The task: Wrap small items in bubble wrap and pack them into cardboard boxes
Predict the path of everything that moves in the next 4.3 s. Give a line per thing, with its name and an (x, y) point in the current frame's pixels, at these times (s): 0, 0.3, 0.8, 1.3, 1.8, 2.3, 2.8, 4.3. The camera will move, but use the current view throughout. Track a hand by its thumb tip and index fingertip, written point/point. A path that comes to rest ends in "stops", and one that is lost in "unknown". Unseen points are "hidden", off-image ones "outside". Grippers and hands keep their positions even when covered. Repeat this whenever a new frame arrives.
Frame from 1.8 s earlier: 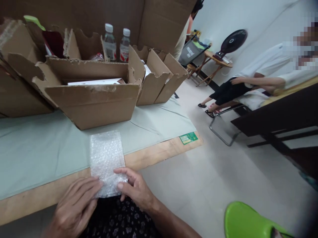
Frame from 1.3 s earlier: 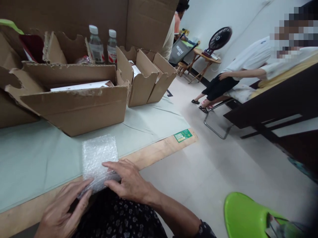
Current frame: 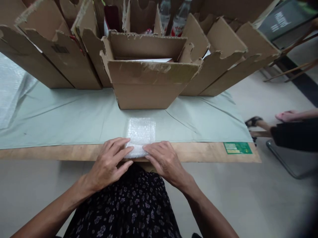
bubble wrap sheet: (140, 139) (141, 139) (139, 142) (148, 147) (177, 124) (232, 31) (210, 30) (177, 66)
left hand: (130, 156)/(135, 147) (131, 142)/(134, 137) (135, 147)/(131, 132) (144, 156)/(149, 135) (141, 123)/(147, 84) (169, 62)/(178, 72) unknown
right hand: (146, 154)/(140, 149) (151, 146)/(149, 138) (147, 145)/(142, 138) (154, 156)/(151, 133) (191, 123)/(193, 109) (244, 33)/(259, 17) (234, 17)/(235, 22) (201, 82)/(199, 74)

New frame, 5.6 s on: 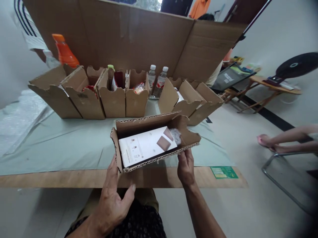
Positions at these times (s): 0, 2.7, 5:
cardboard box with white carton: (152, 142) (171, 116) (166, 103)
left hand: (129, 179)/(119, 154) (153, 140)/(153, 128) (156, 121)/(154, 111)
right hand: (179, 148)/(175, 136) (183, 122)/(175, 115) (169, 128)/(170, 120)

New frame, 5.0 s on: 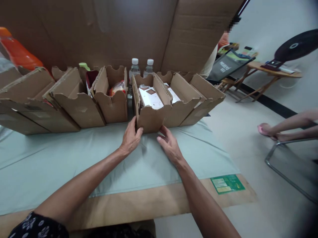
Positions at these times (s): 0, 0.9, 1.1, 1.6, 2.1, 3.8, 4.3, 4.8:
cardboard box with white carton: (151, 106) (143, 104) (143, 103) (149, 87) stops
cardboard box with red cracker packet: (112, 96) (112, 96) (112, 96) (112, 96) (107, 96) (103, 126) stops
left hand: (141, 128)/(138, 115) (140, 127)/(134, 108) (137, 124)/(135, 113) (129, 137)/(128, 126) (97, 196)/(105, 183) outside outside outside
right hand: (156, 136)/(158, 124) (218, 101)/(199, 106) (216, 104)/(196, 107) (214, 112)/(210, 112) (110, 103)/(108, 100) unknown

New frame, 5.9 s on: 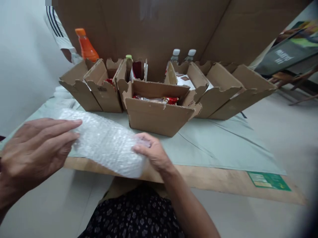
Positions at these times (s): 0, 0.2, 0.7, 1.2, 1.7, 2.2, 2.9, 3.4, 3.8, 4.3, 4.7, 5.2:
bubble wrap sheet: (104, 141) (143, 154) (147, 154) (149, 154) (141, 154) (134, 156) (119, 164) (116, 151) (114, 152) (114, 149) (117, 149) (118, 150)
left hand: (80, 147)/(93, 140) (118, 160)/(124, 158) (136, 166)/(143, 155) (138, 172)/(147, 157) (104, 153)/(103, 146) (107, 128)/(109, 121) (114, 181)/(120, 175) (110, 169)/(109, 155) (112, 183)/(115, 172) (107, 169)/(109, 164) (111, 172)/(113, 164) (115, 167)/(115, 157)
right hand: (132, 147)/(132, 140) (164, 146)/(164, 141) (147, 159)/(142, 147) (180, 163)/(177, 152) (177, 157)/(175, 148) (157, 181)/(160, 160) (139, 180)/(135, 175) (131, 177)/(123, 171) (132, 174)/(119, 175) (127, 165)/(121, 156) (124, 165)/(118, 164) (126, 162)/(121, 159)

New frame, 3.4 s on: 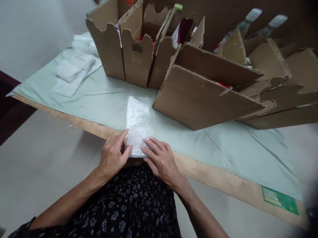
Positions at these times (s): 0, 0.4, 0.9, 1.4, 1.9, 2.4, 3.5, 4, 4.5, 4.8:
cardboard box with red cracker packet: (206, 91) (206, 91) (206, 91) (206, 91) (206, 91) (206, 91) (207, 98) (203, 95) (210, 90) (205, 95)
bubble wrap sheet: (139, 128) (135, 128) (138, 126) (140, 127) (140, 128) (138, 122) hidden (209, 112) (218, 110) (218, 110)
left hand: (128, 144)/(130, 130) (128, 156)/(135, 148) (126, 143)/(129, 139) (130, 147)/(134, 140) (134, 144)/(137, 134) (126, 123)/(124, 115) (175, 99)/(183, 95) (179, 99)/(182, 95) (168, 103)/(161, 64) (171, 115)/(165, 89)
right hand: (146, 157)/(140, 149) (149, 154)/(136, 151) (148, 145)/(144, 135) (144, 145)/(138, 141) (147, 142)/(141, 138) (145, 131)/(142, 125) unknown

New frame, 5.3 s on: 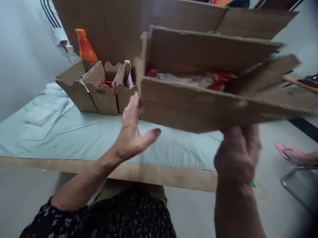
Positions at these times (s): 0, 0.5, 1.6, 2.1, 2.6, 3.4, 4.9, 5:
cardboard box with red cracker packet: (204, 86) (188, 106) (146, 118) (152, 119) (153, 111) (156, 88) stops
cardboard box with red and white pouch: (127, 86) (127, 86) (127, 86) (127, 86) (127, 86) (127, 86) (139, 125) (144, 130)
left hand: (152, 133)/(135, 97) (146, 147)/(131, 112) (145, 172)/(148, 152) (140, 143)/(136, 131) (143, 131)/(139, 124) (148, 117)/(143, 110) (113, 143)/(99, 130) (116, 147)/(103, 132)

